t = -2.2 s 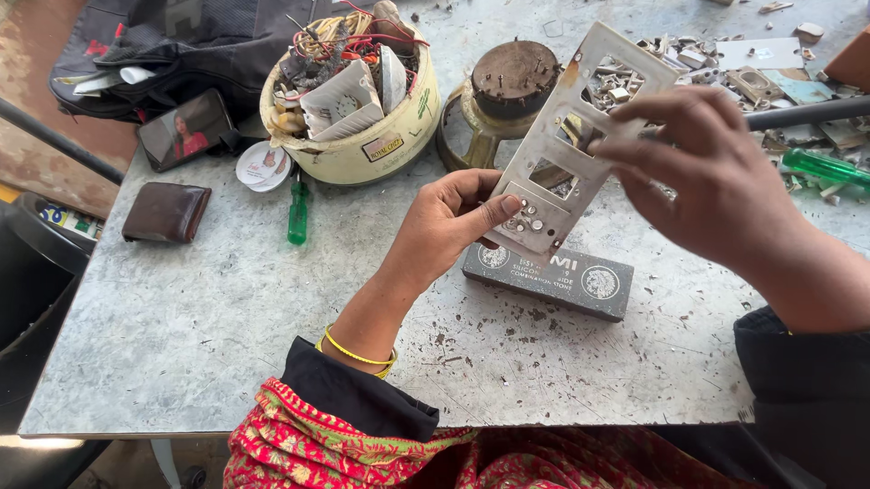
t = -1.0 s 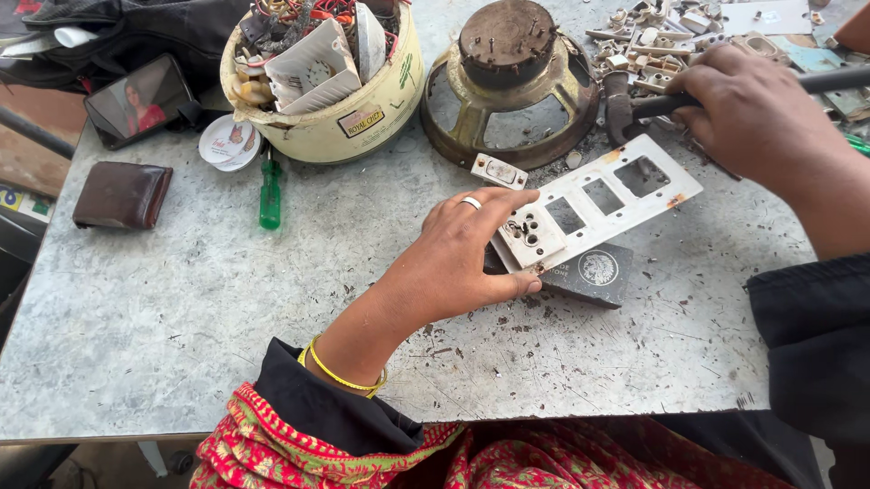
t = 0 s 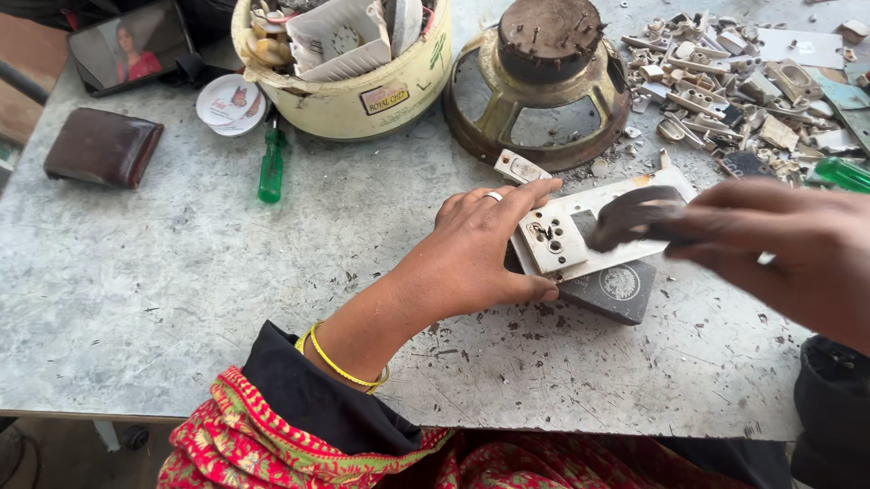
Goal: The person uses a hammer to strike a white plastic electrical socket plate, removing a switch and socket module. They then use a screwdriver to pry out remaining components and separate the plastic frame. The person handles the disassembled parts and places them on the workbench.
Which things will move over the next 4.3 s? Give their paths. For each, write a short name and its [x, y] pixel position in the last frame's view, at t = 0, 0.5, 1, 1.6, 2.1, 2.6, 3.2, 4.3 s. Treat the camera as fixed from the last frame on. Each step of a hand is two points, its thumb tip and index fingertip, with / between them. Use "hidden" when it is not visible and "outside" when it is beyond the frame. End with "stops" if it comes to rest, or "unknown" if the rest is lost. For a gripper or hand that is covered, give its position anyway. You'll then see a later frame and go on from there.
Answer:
white plastic socket plate: [605, 225] [620, 227] [630, 229] [683, 178] [657, 194] [658, 205] [640, 208] [660, 189]
claw hammer with dark handle: [748, 238] [823, 177] [824, 151] [869, 138] stops
left hand: [554, 300]/[557, 177] [560, 303]/[560, 177] [549, 319]/[575, 226] [544, 174]/[549, 154] [604, 235]/[610, 202] [612, 252]/[624, 215] [594, 235]/[607, 229] [614, 264]/[618, 229]
right hand: [672, 250]/[653, 222] [703, 222]/[690, 210] [762, 154]/[778, 104] [847, 144]/[864, 120] [628, 248]/[638, 214] [629, 249]/[645, 222] [629, 254]/[639, 231] [630, 245]/[643, 220]

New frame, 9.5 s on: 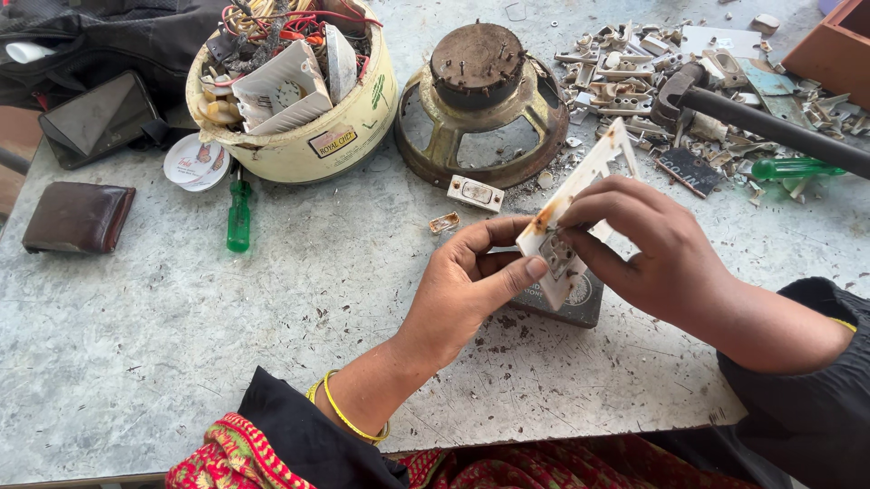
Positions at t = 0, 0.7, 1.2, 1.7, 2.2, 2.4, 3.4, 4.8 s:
white plastic socket plate: [574, 206] [557, 217] [550, 206] [559, 226] [559, 226] [559, 226] [536, 176] [559, 233]
left hand: [537, 265]/[540, 226] [499, 228]/[513, 218] [470, 214]/[474, 205] [463, 38]/[463, 23] [464, 116]/[465, 100] [467, 202]/[467, 185] [524, 219]/[524, 184] [520, 238]/[528, 172]
right hand: [569, 246]/[568, 222] [565, 261]/[528, 232] [618, 302]/[624, 276] [623, 287]/[627, 270] [569, 76]/[578, 67] [548, 93]/[546, 88] [576, 230]/[567, 189] [652, 175]/[627, 138]

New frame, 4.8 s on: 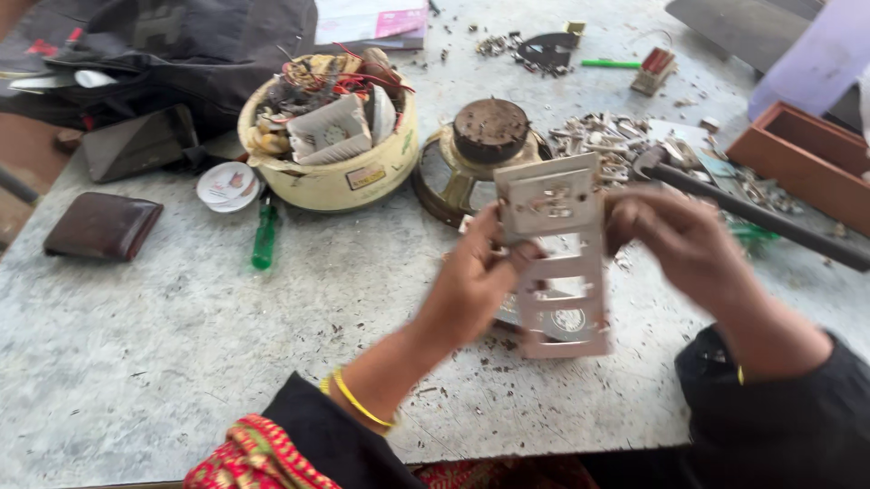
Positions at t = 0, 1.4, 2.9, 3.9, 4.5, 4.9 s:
white plastic socket plate: [557, 255] [495, 288] [501, 286] [499, 290] [521, 239] [536, 260]
claw hammer with dark handle: [741, 209] [678, 316] [685, 318] [780, 249] [692, 254] [672, 241]
left hand: [534, 250]/[537, 206] [512, 334]/[503, 246] [488, 353]/[514, 258] [488, 353]/[515, 265] [514, 287]/[512, 197] [531, 263]/[536, 189]
right hand: [625, 217]/[606, 191] [623, 302]/[611, 272] [664, 300]/[649, 269] [633, 321]/[609, 287] [620, 244]/[617, 213] [597, 231]/[602, 208]

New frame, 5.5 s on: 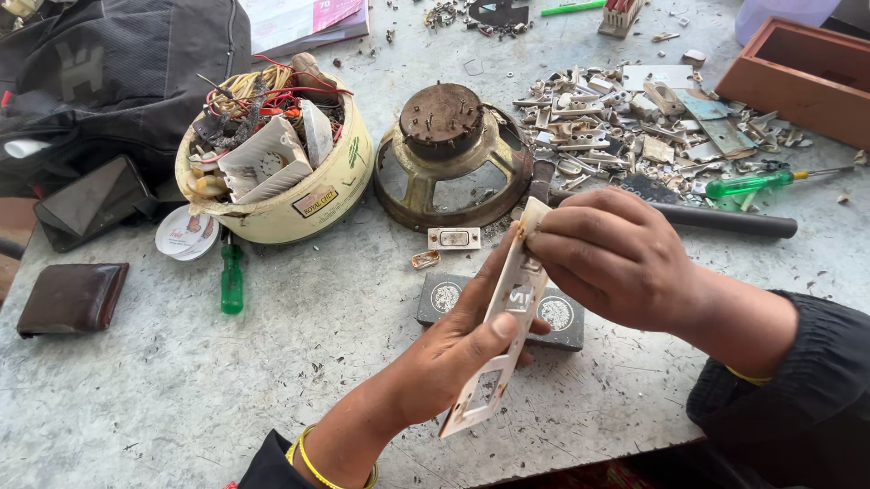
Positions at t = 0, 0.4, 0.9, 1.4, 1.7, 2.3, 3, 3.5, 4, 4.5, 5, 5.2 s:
white plastic socket plate: [500, 315] [478, 260] [461, 272] [433, 268] [424, 277] [409, 269] [416, 256] [417, 247] stops
green screwdriver with yellow collar: [782, 178] [782, 178] [736, 173] [599, 230] [550, 248] [548, 274] [540, 270] [536, 266] [546, 260] [542, 256] [535, 262] [537, 254]
left hand: [508, 314]/[514, 232] [504, 321]/[461, 207] [462, 272]/[447, 228] [413, 244]/[420, 215] [425, 258]/[419, 209] [435, 262]/[424, 203] [448, 257]/[444, 215] [445, 250]/[435, 200] [451, 252]/[444, 202] stops
right hand: [530, 260]/[529, 236] [539, 248]/[531, 216] [749, 176]/[736, 162] [640, 232]/[654, 211] [585, 267]/[602, 239] [569, 305]/[544, 248] [561, 295]/[521, 256] [541, 296]/[512, 246] [542, 282]/[526, 242] [535, 274]/[521, 241] [522, 282]/[508, 243] [525, 280]/[504, 247]

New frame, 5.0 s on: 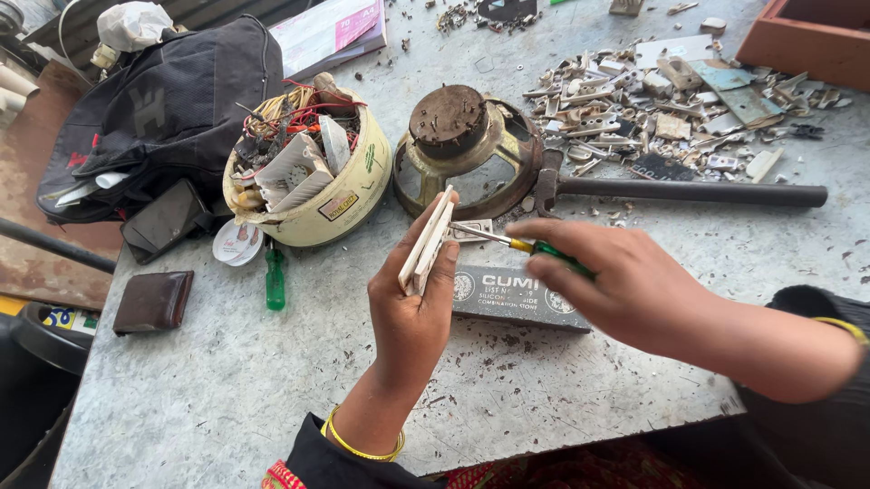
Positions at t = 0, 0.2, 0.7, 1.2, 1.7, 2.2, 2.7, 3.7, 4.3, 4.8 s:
green screwdriver with yellow collar: [530, 247] [531, 240] [532, 247] [543, 267] [536, 269] [535, 270] [542, 245] [526, 263] [532, 252] [537, 247]
right hand: [533, 268]/[517, 231] [535, 266]/[514, 236] [537, 274]/[510, 232] [558, 260]/[513, 256] [555, 260]/[512, 266] [552, 258]/[517, 273] [549, 271]/[527, 225] [547, 263]/[519, 257] [538, 276]/[531, 241] [549, 267]/[527, 230]

